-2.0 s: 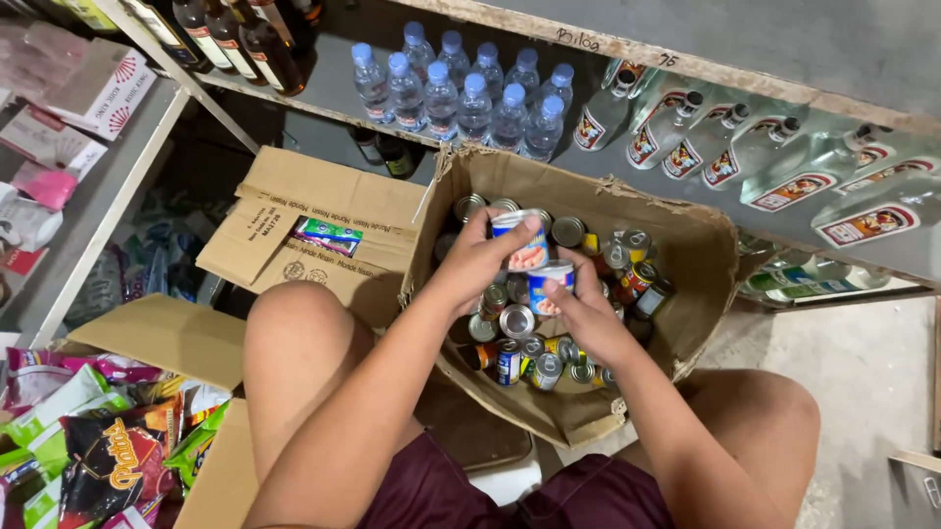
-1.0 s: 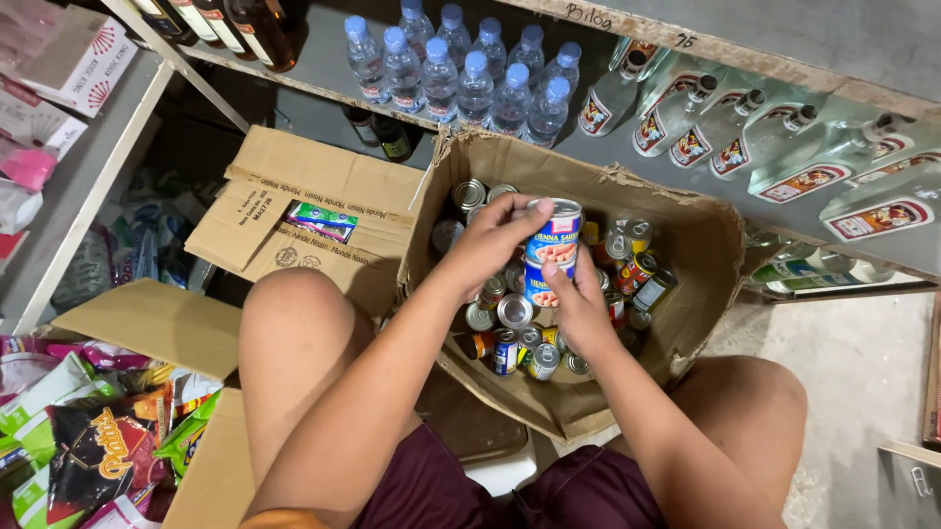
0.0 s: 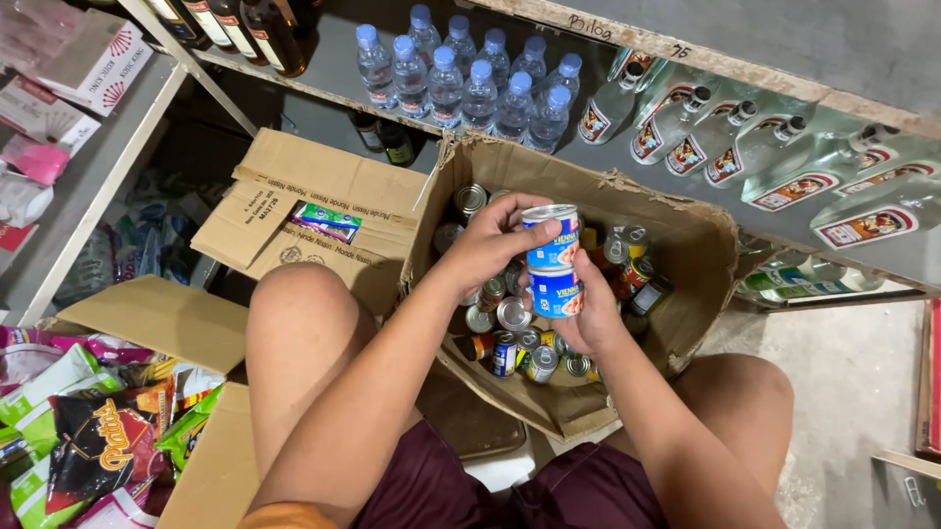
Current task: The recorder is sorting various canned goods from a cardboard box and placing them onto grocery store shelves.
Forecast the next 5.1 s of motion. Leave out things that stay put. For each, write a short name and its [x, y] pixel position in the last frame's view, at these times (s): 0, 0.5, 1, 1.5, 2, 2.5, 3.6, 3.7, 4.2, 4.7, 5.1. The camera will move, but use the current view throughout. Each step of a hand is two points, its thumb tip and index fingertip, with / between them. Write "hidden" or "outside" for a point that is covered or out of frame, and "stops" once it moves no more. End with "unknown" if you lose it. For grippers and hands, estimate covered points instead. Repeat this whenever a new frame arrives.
blue Vienna sausage can: [551, 235] [554, 234] [566, 227] [548, 230] [331, 91] outside outside outside outside outside outside
blue Vienna sausage can: [556, 289] [548, 290] [554, 271] [531, 272] [349, 148] outside outside outside outside outside outside
left hand: [551, 225]/[553, 206] [550, 229]/[556, 207] [550, 263]/[542, 231] [526, 265]/[520, 226] [328, 164]/[310, 111] outside outside outside outside outside outside
right hand: [585, 248]/[540, 251] [580, 257]/[545, 242] [563, 260]/[563, 228] [533, 266]/[543, 231] [347, 153]/[351, 124] outside [232, 249]/[239, 231] [231, 247]/[241, 230] [245, 249]/[249, 229] outside outside

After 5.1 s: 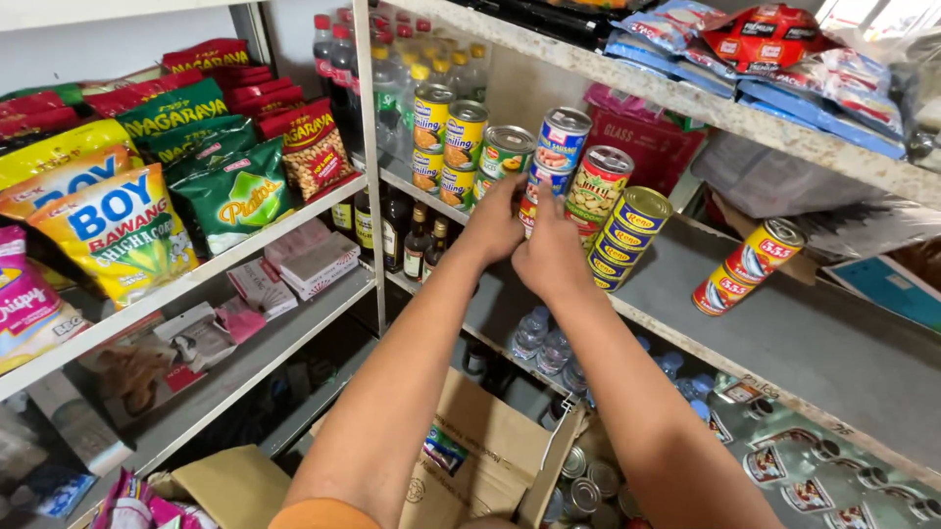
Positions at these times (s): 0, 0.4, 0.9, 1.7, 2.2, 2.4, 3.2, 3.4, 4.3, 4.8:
red and blue Lucky 7 can: hidden hidden hidden outside outside outside outside outside [598, 507] [603, 509]
left hand: [524, 215]/[523, 174] [515, 227]/[524, 181] outside/[662, 484] outside outside outside outside outside/[705, 517] outside/[585, 485] outside/[589, 473]
right hand: [531, 240]/[549, 181] [523, 249]/[548, 186] [699, 523]/[703, 497] outside outside outside outside outside outside outside

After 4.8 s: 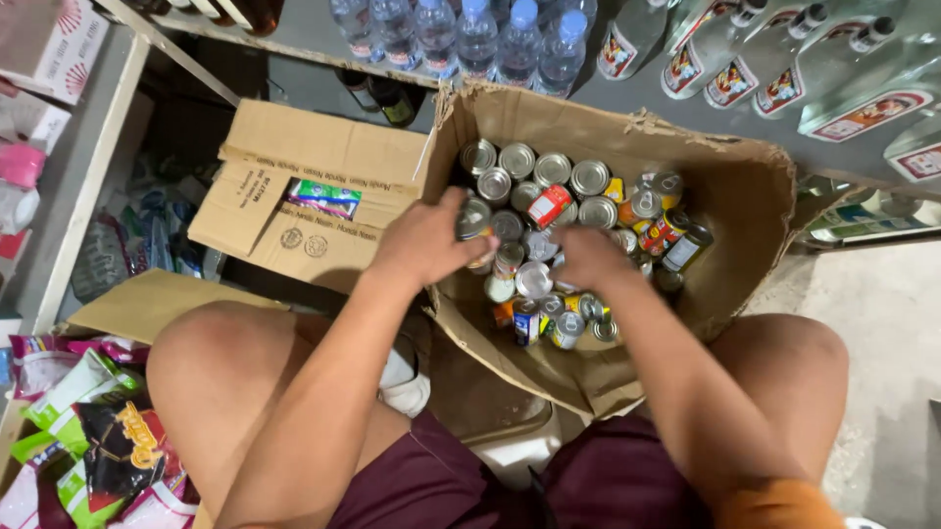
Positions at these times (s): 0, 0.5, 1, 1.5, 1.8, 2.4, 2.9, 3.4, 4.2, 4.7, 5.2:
red and blue Lucky 7 can: [473, 228] [610, 218] [669, 208] [676, 206] [681, 200] [763, 191] [725, 201] [724, 202] [718, 210] [735, 199] [743, 200]
left hand: [493, 240]/[457, 197] [564, 239]/[545, 213] [499, 264]/[509, 226] [507, 280]/[510, 238] [523, 261]/[516, 221] [585, 252]/[592, 213] [585, 272]/[618, 253] [571, 296]/[582, 249] [595, 279]/[638, 249] [593, 306]/[640, 278] [620, 268]/[644, 251]
right hand: [553, 281]/[553, 240] [590, 235]/[606, 188] [702, 167]/[667, 176] [711, 165]/[681, 173] [724, 159]/[686, 170] [818, 155]/[784, 158] [762, 165]/[745, 168] [759, 166]/[744, 169] [747, 170]/[727, 174] [770, 158]/[739, 166] [777, 151]/[741, 163]

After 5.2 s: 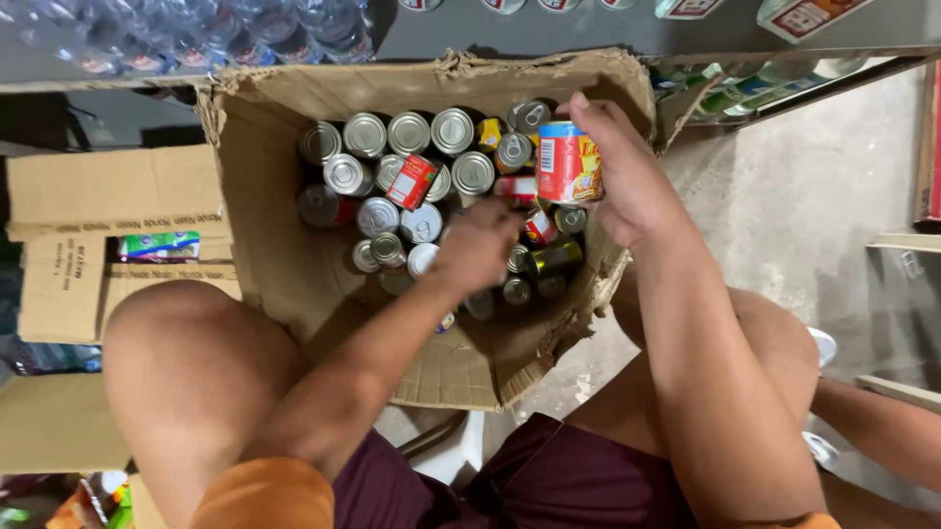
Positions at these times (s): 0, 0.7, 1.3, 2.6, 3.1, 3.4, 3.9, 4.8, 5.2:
red and blue Lucky 7 can: [569, 162] [542, 156] [572, 142] [592, 183] [515, 200] [498, 202] [438, 189] [460, 187] [451, 186]
red and blue Lucky 7 can: hidden hidden hidden [559, 269] [446, 266] [422, 230] [428, 291] [433, 267] [416, 275]
olive-green and yellow can: [556, 257] [463, 229] [449, 210] stops
small yellow can: [510, 233] [498, 222] [489, 221] [489, 221] hidden hidden hidden hidden hidden
left hand: [504, 247]/[522, 222] [475, 255]/[439, 226] [494, 243]/[474, 224] [534, 280]/[544, 248] [448, 241]/[440, 188] [400, 184]/[394, 181] [412, 227]/[422, 221] [462, 265]/[430, 218] [446, 271]/[420, 210]
right hand: [583, 98]/[561, 115] [549, 102]/[530, 123] [588, 84]/[563, 99] [595, 135]/[621, 141] [505, 156]/[490, 174] [480, 157]/[456, 169] [444, 140]/[415, 161] [455, 181]/[449, 136] [488, 182]/[430, 145]

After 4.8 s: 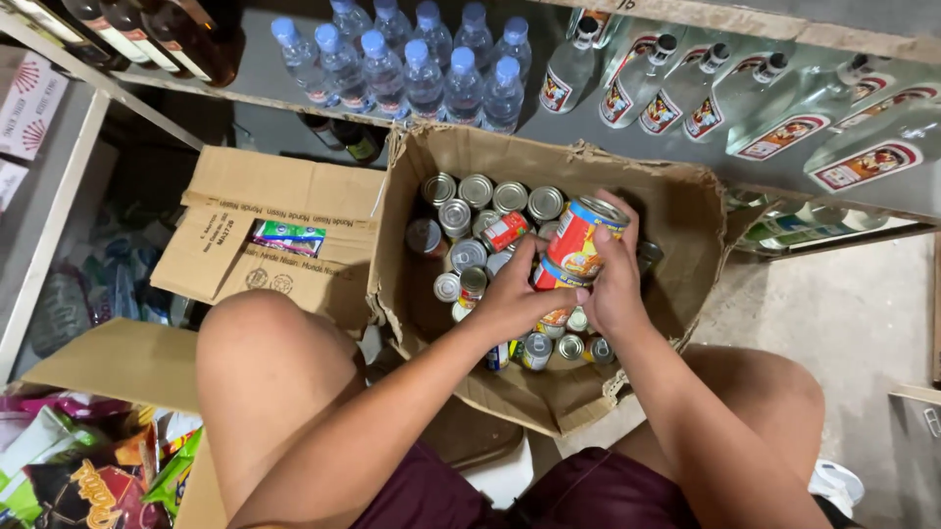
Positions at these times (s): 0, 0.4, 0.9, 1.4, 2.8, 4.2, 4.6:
red and blue Lucky 7 can: [585, 238] [587, 237] [583, 214] [524, 199] outside outside outside
red and blue Lucky 7 can: [556, 291] [555, 287] [548, 266] [502, 248] outside stops
left hand: [580, 296]/[556, 255] [574, 294]/[557, 244] [567, 275]/[555, 229] [517, 250]/[503, 189] [366, 64]/outside [409, 79]/outside [415, 82]/outside
right hand: [602, 228]/[596, 197] [639, 231]/[589, 197] [576, 249]/[570, 211] [536, 246]/[529, 199] outside outside outside

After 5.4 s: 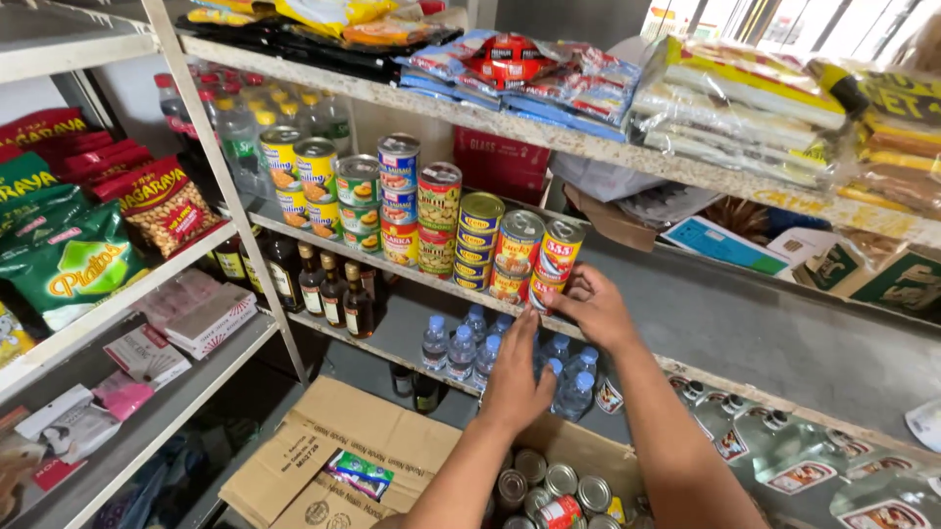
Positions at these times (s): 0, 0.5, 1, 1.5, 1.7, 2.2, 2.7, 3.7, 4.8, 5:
silver can with pale label: hidden hidden hidden hidden hidden hidden [513, 473] hidden [497, 480] [523, 495]
left hand: [547, 369]/[531, 314] [550, 370]/[530, 314] [544, 372]/[521, 317] [570, 454]/[575, 408] [591, 505]/[593, 459] [554, 526]/[560, 493] outside outside [494, 508]/[501, 464] [526, 501]/[509, 476]
right hand: [549, 298]/[554, 277] [547, 301]/[551, 277] [585, 330]/[601, 296] outside outside outside outside [611, 521]/outside [643, 505]/[623, 515] [630, 516]/[624, 521]

